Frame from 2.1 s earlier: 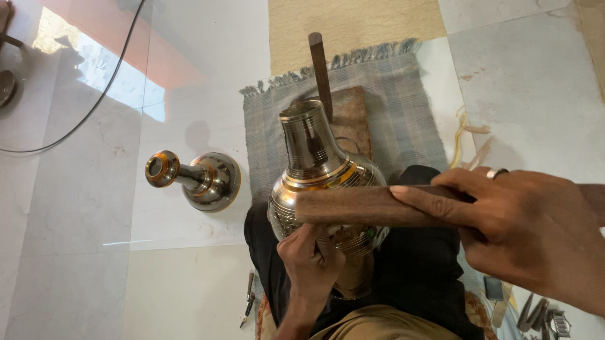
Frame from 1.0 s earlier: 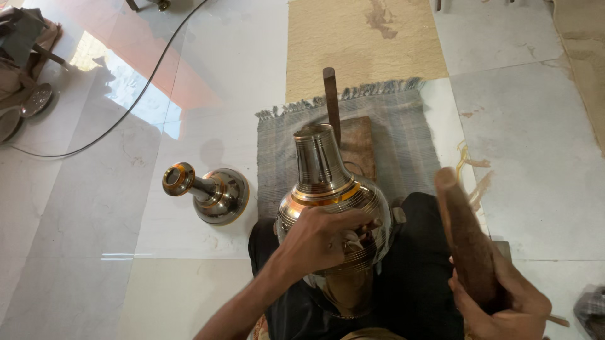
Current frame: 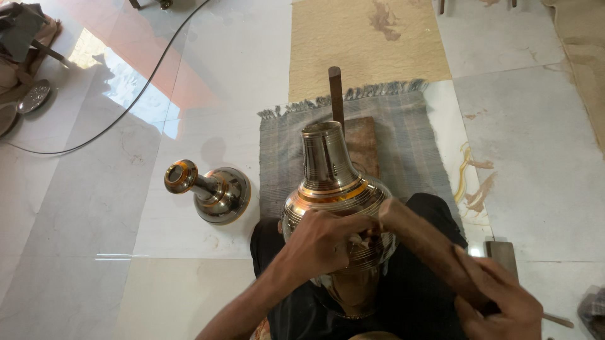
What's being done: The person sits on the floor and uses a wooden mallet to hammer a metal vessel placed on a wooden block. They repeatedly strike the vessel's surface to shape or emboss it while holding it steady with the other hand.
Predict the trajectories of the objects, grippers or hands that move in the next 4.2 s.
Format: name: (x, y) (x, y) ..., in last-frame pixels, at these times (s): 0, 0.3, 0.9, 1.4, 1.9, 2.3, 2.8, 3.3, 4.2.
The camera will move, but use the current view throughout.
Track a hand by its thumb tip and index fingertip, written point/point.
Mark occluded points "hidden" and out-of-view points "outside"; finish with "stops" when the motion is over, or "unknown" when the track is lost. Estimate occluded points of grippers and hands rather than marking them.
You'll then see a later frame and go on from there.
wooden mallet stick: (449, 264) (444, 228) (423, 231) (462, 241) (459, 286) (463, 311) (466, 249) (420, 231) (422, 283)
small metal chisel: (367, 233) (352, 226) (342, 222) (359, 228) (379, 240) (384, 254) (358, 234) (365, 241) (377, 255)
left hand: (348, 239)/(377, 223) (336, 247)/(348, 213) (344, 230)/(343, 217) (340, 237)/(362, 210) (355, 241)/(389, 237) (356, 242)/(399, 251) (337, 245)/(356, 222) (335, 256)/(335, 253) (344, 251)/(386, 248)
right hand: (458, 298)/(459, 249) (466, 263)/(448, 207) (436, 257)/(414, 205) (447, 269)/(457, 229) (442, 314)/(450, 274) (431, 314)/(444, 279) (464, 281)/(463, 228) (432, 244)/(367, 228) (421, 315)/(433, 272)

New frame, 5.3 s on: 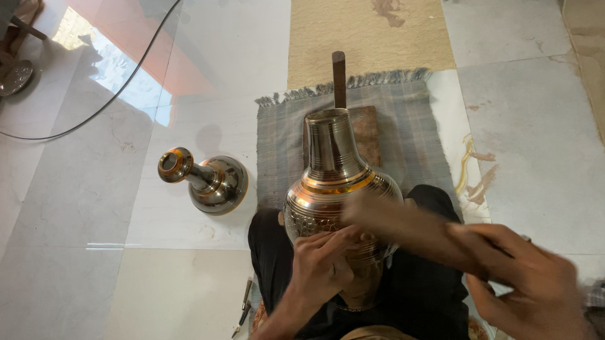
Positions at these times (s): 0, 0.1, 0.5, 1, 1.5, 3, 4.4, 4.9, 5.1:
wooden mallet stick: (449, 246) (436, 243) (418, 222) (442, 213) (443, 238) (457, 228) (437, 237) (446, 244) (442, 226)
small metal chisel: (355, 240) (337, 252) (346, 230) (355, 230) (358, 237) hidden (359, 232) (348, 249) (357, 236)
left hand: (340, 250)/(357, 227) (341, 246)/(350, 229) (361, 237)/(353, 224) (349, 238)/(348, 221) (357, 246)/(364, 234) (345, 247)/(345, 228) (350, 240)/(364, 220) (346, 251)/(353, 235) (352, 238)/(354, 224)
right hand: (459, 262)/(446, 240) (467, 274)/(431, 227) (421, 248)/(407, 197) (454, 242)/(429, 189) (463, 259)/(447, 212) (477, 249)/(415, 218) (454, 274)/(436, 223) (479, 272)/(448, 231) (465, 257)/(426, 205)

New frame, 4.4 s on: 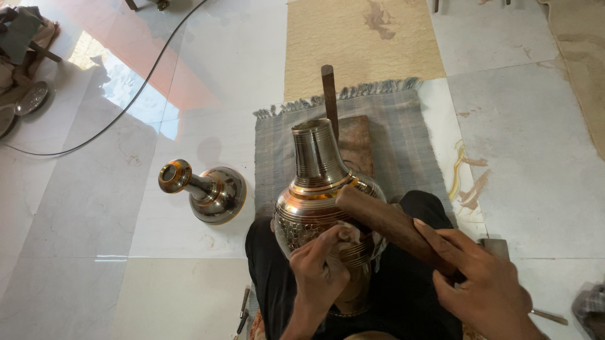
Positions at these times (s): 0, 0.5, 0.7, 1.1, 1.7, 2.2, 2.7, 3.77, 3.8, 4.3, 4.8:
wooden mallet stick: (421, 242) (426, 248) (422, 230) (410, 252) (420, 269) (408, 255) (428, 286) (412, 216) (417, 216) (423, 186) (430, 199)
small metal chisel: (340, 237) (333, 254) (339, 241) (335, 226) (330, 202) (346, 220) (364, 240) (325, 218) (323, 217) (323, 234) (341, 218)
left hand: (332, 245)/(344, 224) (331, 255)/(337, 241) (334, 243)/(335, 229) (345, 252)/(341, 238) (339, 211)/(338, 199) (326, 239)/(353, 212) (325, 238)/(369, 235) (322, 232)/(325, 210) (321, 233)/(322, 208) (320, 238)/(311, 208) (324, 234)/(345, 203)
right hand: (438, 279)/(419, 228) (459, 275)/(425, 235) (445, 261)/(405, 210) (430, 272)/(387, 236) (421, 303)/(428, 258) (418, 289)/(419, 241) (431, 302)/(439, 259) (441, 249)/(401, 198) (439, 247)/(402, 195) (423, 209)/(360, 172) (451, 242)/(424, 187)

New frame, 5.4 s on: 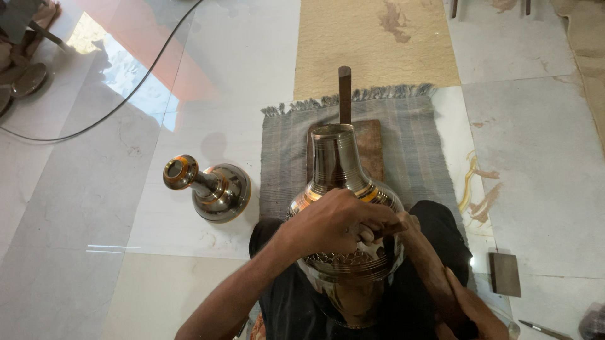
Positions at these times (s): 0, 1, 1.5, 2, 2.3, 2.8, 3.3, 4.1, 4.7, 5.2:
wooden mallet stick: (435, 279) (460, 252) (460, 229) (433, 216) (437, 202) (449, 184) (464, 255) (461, 259) (452, 232) (465, 249)
small metal chisel: (388, 229) (373, 221) (349, 226) (344, 213) (348, 211) (357, 204) (378, 221) (376, 223) (351, 215) (343, 220)
left hand: (362, 234)/(395, 220) (345, 229)/(382, 212) (340, 240)/(360, 218) (340, 219)/(347, 203) (342, 221)/(340, 198) (348, 213)/(360, 198) (355, 220)/(384, 215) (351, 230)/(376, 220) (335, 227)/(355, 207) (338, 225)/(350, 219)
right hand: (438, 295)/(444, 257) (460, 287)/(469, 238) (474, 256)/(462, 197) (455, 252)/(430, 192) (442, 223)/(409, 167) (477, 214)/(428, 168) (484, 281)/(494, 235) (469, 292)/(484, 244) (471, 263)/(461, 209) (476, 281)/(446, 217)

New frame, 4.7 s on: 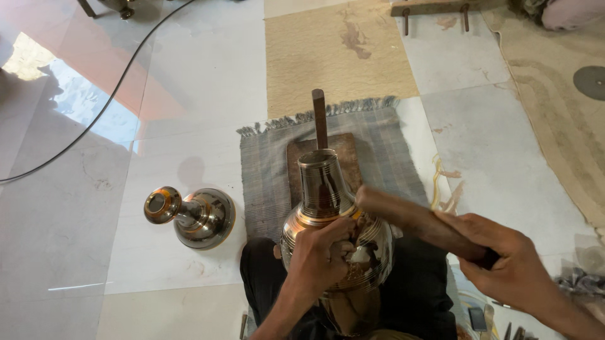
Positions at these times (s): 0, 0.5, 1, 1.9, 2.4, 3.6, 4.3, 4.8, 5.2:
wooden mallet stick: (440, 232) (451, 245) (396, 186) (453, 266) (436, 217) (384, 189) (408, 197) (341, 201) (365, 213)
small metal chisel: (352, 228) (345, 234) (333, 238) (363, 234) (344, 237) (335, 233) (332, 233) (326, 241) (305, 246)
left hand: (337, 240)/(355, 220) (340, 238)/(352, 232) (330, 243)/(323, 222) (340, 242)/(368, 226) (334, 234)/(344, 227) (327, 240)/(331, 222) (324, 238)/(330, 218) (323, 256)/(319, 232) (312, 247)/(311, 243)
right hand: (458, 257)/(445, 212) (464, 272)/(432, 219) (410, 218)/(369, 162) (452, 292)/(458, 247) (454, 237)/(416, 190) (409, 212)/(345, 179) (432, 216)/(380, 181) (356, 226)/(300, 201) (401, 231)/(355, 198)

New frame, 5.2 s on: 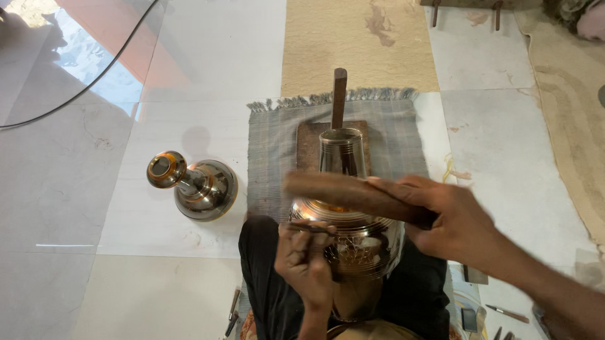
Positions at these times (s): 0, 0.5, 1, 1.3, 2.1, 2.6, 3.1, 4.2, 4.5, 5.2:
wooden mallet stick: (378, 202) (411, 262) (412, 266) (422, 273) (404, 259) (375, 232) (424, 230) (470, 298) (473, 248) (437, 253)
small metal chisel: (312, 228) (261, 197) (269, 184) (278, 172) (325, 245) (316, 265) (330, 250) (382, 258) (353, 239) (351, 213)
left hand: (319, 230)/(319, 226) (268, 203)/(259, 192) (275, 192)/(270, 179) (283, 179)/(281, 166) (319, 254)/(315, 231) (320, 255)/(314, 236) (323, 241)/(338, 232) (357, 253)/(387, 252) (336, 252)/(353, 226) (353, 225)/(359, 205)
right hand: (411, 224)/(371, 185) (408, 265)/(394, 256) (409, 276)/(395, 263) (412, 288)/(410, 268) (417, 289)/(398, 230) (397, 239)/(319, 224) (457, 257)/(396, 205) (461, 313)/(477, 272) (475, 277)/(458, 225) (426, 282)/(438, 235)

